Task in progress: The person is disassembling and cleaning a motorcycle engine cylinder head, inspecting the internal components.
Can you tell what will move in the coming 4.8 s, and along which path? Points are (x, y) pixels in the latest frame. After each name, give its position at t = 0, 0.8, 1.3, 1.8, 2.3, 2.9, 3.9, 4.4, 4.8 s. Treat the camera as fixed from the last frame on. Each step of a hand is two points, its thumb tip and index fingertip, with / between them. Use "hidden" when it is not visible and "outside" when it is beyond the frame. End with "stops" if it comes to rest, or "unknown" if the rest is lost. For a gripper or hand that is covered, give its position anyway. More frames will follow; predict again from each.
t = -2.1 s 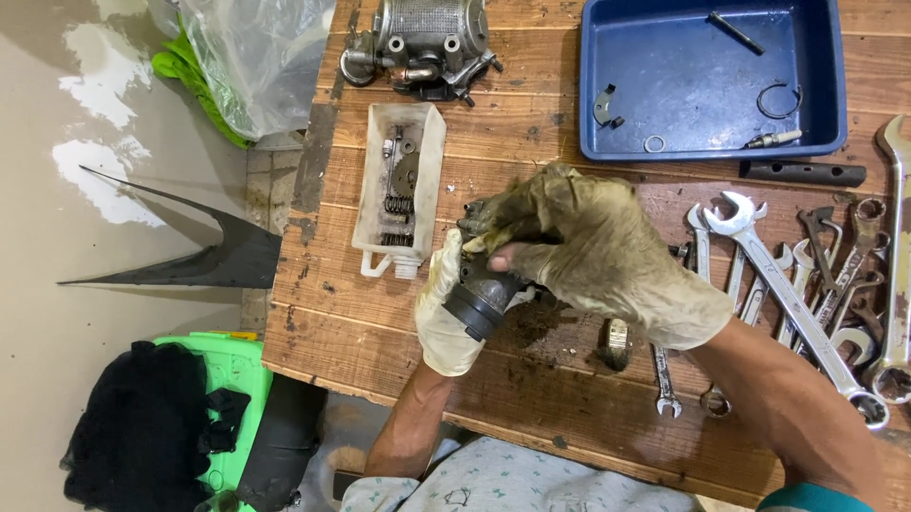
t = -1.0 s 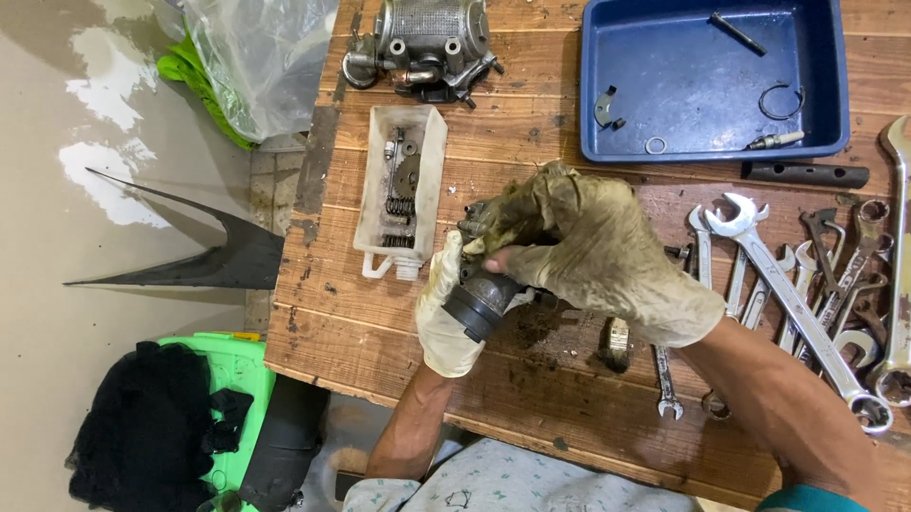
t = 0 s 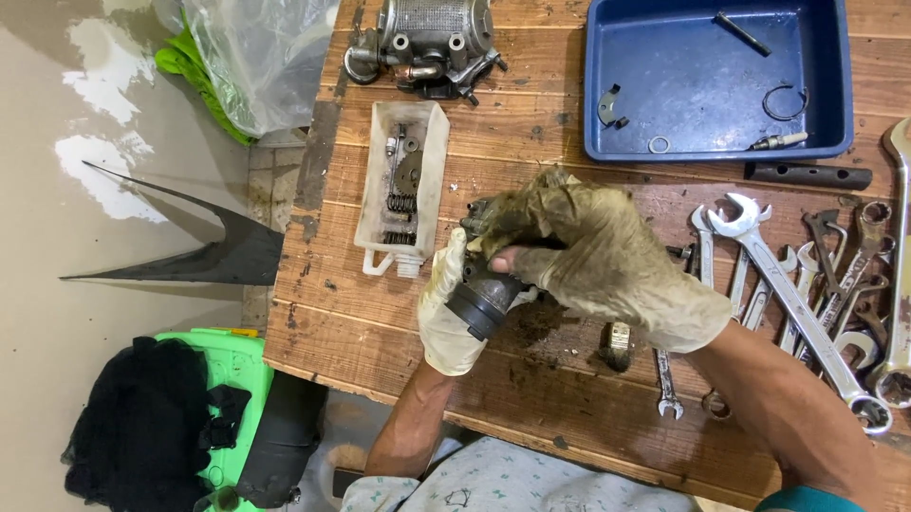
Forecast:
cylinder head with black intake pipe: (498, 270) (498, 270) (497, 269) (498, 270) (497, 271) (494, 270) (540, 253) (534, 253) (529, 252)
small silver ring wrench: hidden hidden hidden hidden hidden hidden (685, 283) (665, 274) (694, 244)
left hand: (503, 282)/(456, 244) (505, 283)/(457, 237) (499, 283)/(457, 236) (516, 284)/(455, 240) (507, 280)/(455, 240) (501, 278)/(457, 238) (491, 275)/(487, 231) (546, 301)/(497, 235) (531, 289)/(483, 241)
right hand: (497, 263)/(495, 232) (496, 266)/(508, 221) (496, 263)/(518, 221) (509, 261)/(512, 220) (511, 263)/(495, 221) (499, 264)/(493, 223) (718, 252)/(705, 243) (695, 275)/(709, 292) (767, 234)/(762, 236)

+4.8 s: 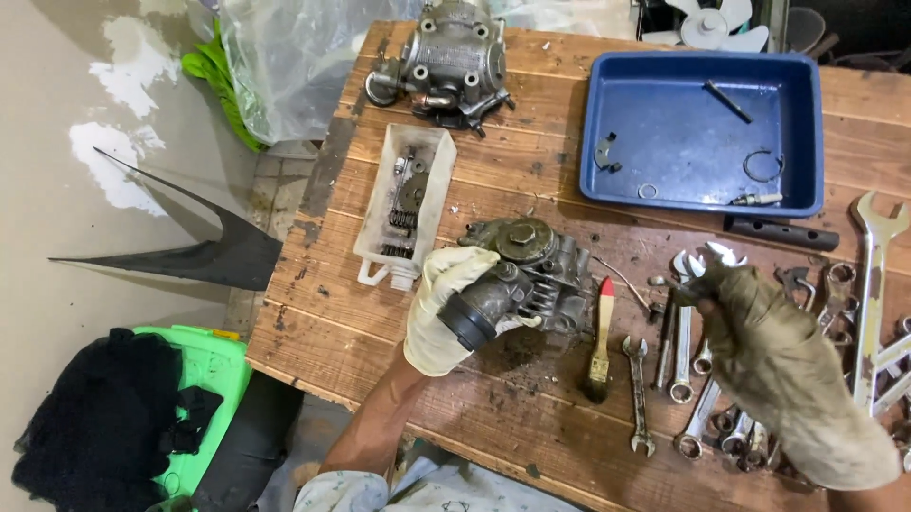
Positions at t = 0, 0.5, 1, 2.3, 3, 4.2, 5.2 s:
cylinder head with black intake pipe: (521, 277) (508, 282) (500, 279) (494, 281) (499, 278) (522, 280) (562, 268)
small silver ring wrench: (673, 286) (525, 266) (527, 264) (524, 265) hidden (586, 284) (700, 486)
left hand: (520, 313)/(480, 262) (493, 302)/(474, 277) (506, 310)/(498, 265) (510, 302)/(492, 256) (509, 311)/(506, 267) (528, 319)/(522, 260) (552, 311)/(539, 255)
right hand: (739, 283)/(734, 285) (565, 235)/(552, 234) (581, 213)/(520, 225) (620, 194)/(626, 185) (583, 313)/(555, 271) (601, 284)/(602, 271) (691, 496)/(700, 457)

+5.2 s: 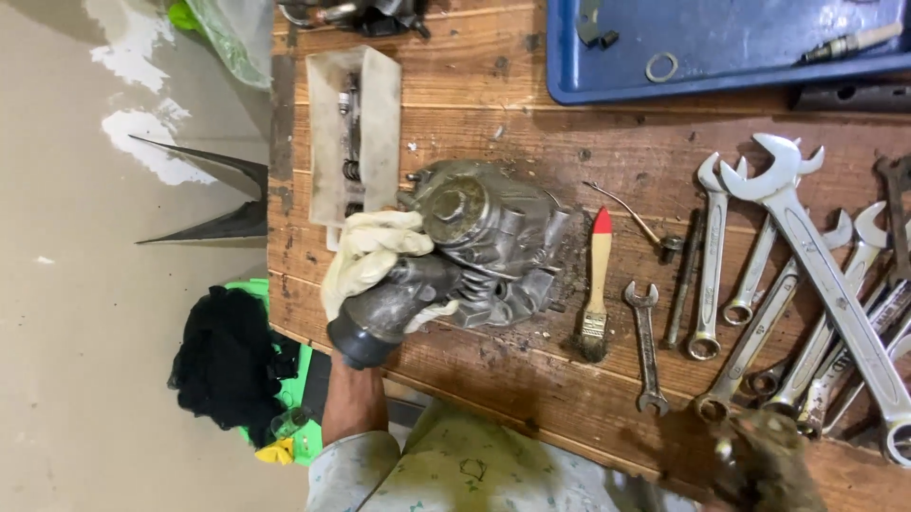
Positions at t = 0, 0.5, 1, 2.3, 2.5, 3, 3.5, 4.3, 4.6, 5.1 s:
cylinder head with black intake pipe: (455, 253) (450, 267) (419, 275) (415, 279) (429, 278) (450, 286) (463, 268) (459, 284) stops
small silver ring wrench: (726, 449) (468, 327) (416, 273) (476, 265) (495, 313) (500, 287) (519, 238) (468, 340) (482, 340) (487, 333)
left hand: (462, 304)/(392, 258) (454, 300)/(416, 242) (426, 292)/(403, 251) (410, 275)/(406, 280) (412, 272)/(435, 252) (447, 305)/(420, 271) (455, 319)/(430, 254) (457, 313)/(464, 267) (474, 301)/(488, 240) (451, 280)/(472, 241)
right hand: (712, 461)/(733, 413) (531, 346)/(485, 288) (474, 315)/(485, 339) (491, 287)/(485, 217) (463, 331)/(487, 254) (496, 306)/(471, 235) (544, 271)/(492, 205) (428, 369)/(467, 280) (447, 378)/(461, 296) (452, 374)/(478, 290)

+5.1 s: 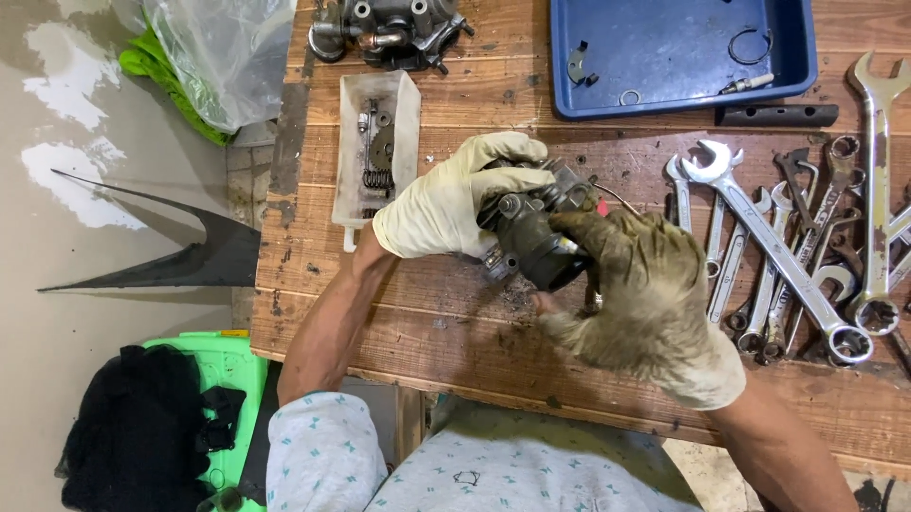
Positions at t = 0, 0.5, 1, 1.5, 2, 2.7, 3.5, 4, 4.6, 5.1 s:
cylinder head with black intake pipe: (534, 223) (530, 204) (539, 215) (542, 215) (554, 205) (538, 195) (537, 215) (527, 222) (537, 220) (538, 223)
small silver ring wrench: (569, 246) (608, 158) (622, 192) (625, 185) (789, 36) outside (690, 305) (581, 322) (568, 278) (552, 287)
short dark metal shaft: hidden outside outside outside outside (693, 63) (641, 233) hidden hidden hidden
left hand: (510, 232)/(548, 180) (533, 229)/(495, 159) (531, 241)/(536, 158) (545, 253)/(509, 148) (585, 261)/(568, 151) (533, 219)/(557, 167) (538, 223)/(545, 163) (546, 228)/(545, 167) (531, 224)/(544, 160) (525, 224)/(546, 157)
right hand: (539, 286)/(558, 215) (585, 204)/(586, 138) (619, 199)/(599, 168) (599, 209)/(588, 142) (757, 44)/(743, 10) outside (671, 201)/(643, 206) (573, 244)/(590, 232) (582, 250)/(557, 198) (593, 231)/(584, 194)

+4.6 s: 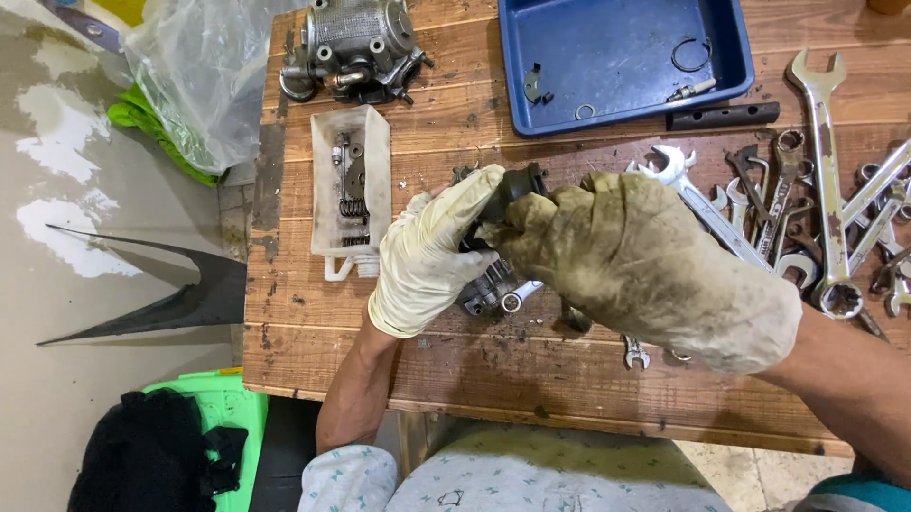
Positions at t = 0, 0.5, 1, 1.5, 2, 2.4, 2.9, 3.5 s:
small silver ring wrench: (525, 292) (515, 301) (513, 299) (581, 253) (581, 245) (584, 251) (565, 257) (554, 241)
left hand: (491, 242)/(490, 183) (485, 243)/(491, 180) (490, 238)/(491, 182) (519, 273)/(500, 175) (515, 261)/(520, 192) (511, 265)/(512, 246) (486, 232)/(481, 184) (528, 239)/(509, 164)
right hand: (537, 263)/(506, 217) (548, 244)/(536, 210) (522, 257)/(526, 206) (591, 263)/(586, 209) (586, 256)/(577, 244) (577, 253)/(568, 231) (597, 267)/(569, 250) (569, 252)/(560, 237)

